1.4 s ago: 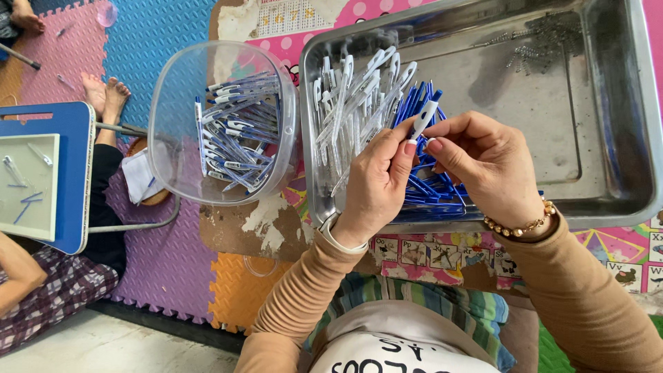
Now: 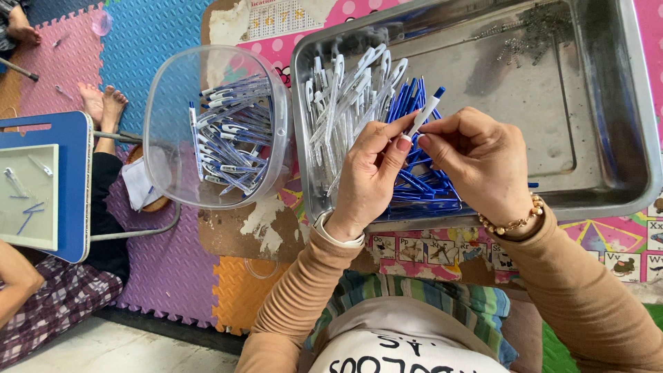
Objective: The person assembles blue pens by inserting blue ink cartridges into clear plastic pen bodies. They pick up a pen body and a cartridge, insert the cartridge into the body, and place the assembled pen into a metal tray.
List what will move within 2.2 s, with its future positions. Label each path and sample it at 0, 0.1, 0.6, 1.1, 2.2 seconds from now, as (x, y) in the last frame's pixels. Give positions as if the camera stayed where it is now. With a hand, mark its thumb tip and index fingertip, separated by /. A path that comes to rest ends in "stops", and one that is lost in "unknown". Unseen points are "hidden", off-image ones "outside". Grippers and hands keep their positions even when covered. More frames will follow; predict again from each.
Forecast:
clear pen body with white clip: (420, 121) (420, 121) (422, 116) (430, 126) (460, 105)
blue ink cartridge: (438, 94) (440, 94) (433, 83) (487, 111) (495, 120)
left hand: (405, 142)/(414, 113) (407, 142)/(415, 114) (415, 142)/(414, 114) (414, 144)/(427, 130) (443, 105)/(451, 97)
right hand: (422, 137)/(425, 135) (424, 137)/(427, 136) (430, 129)/(430, 126) (461, 103)/(450, 99) (509, 72)/(474, 80)

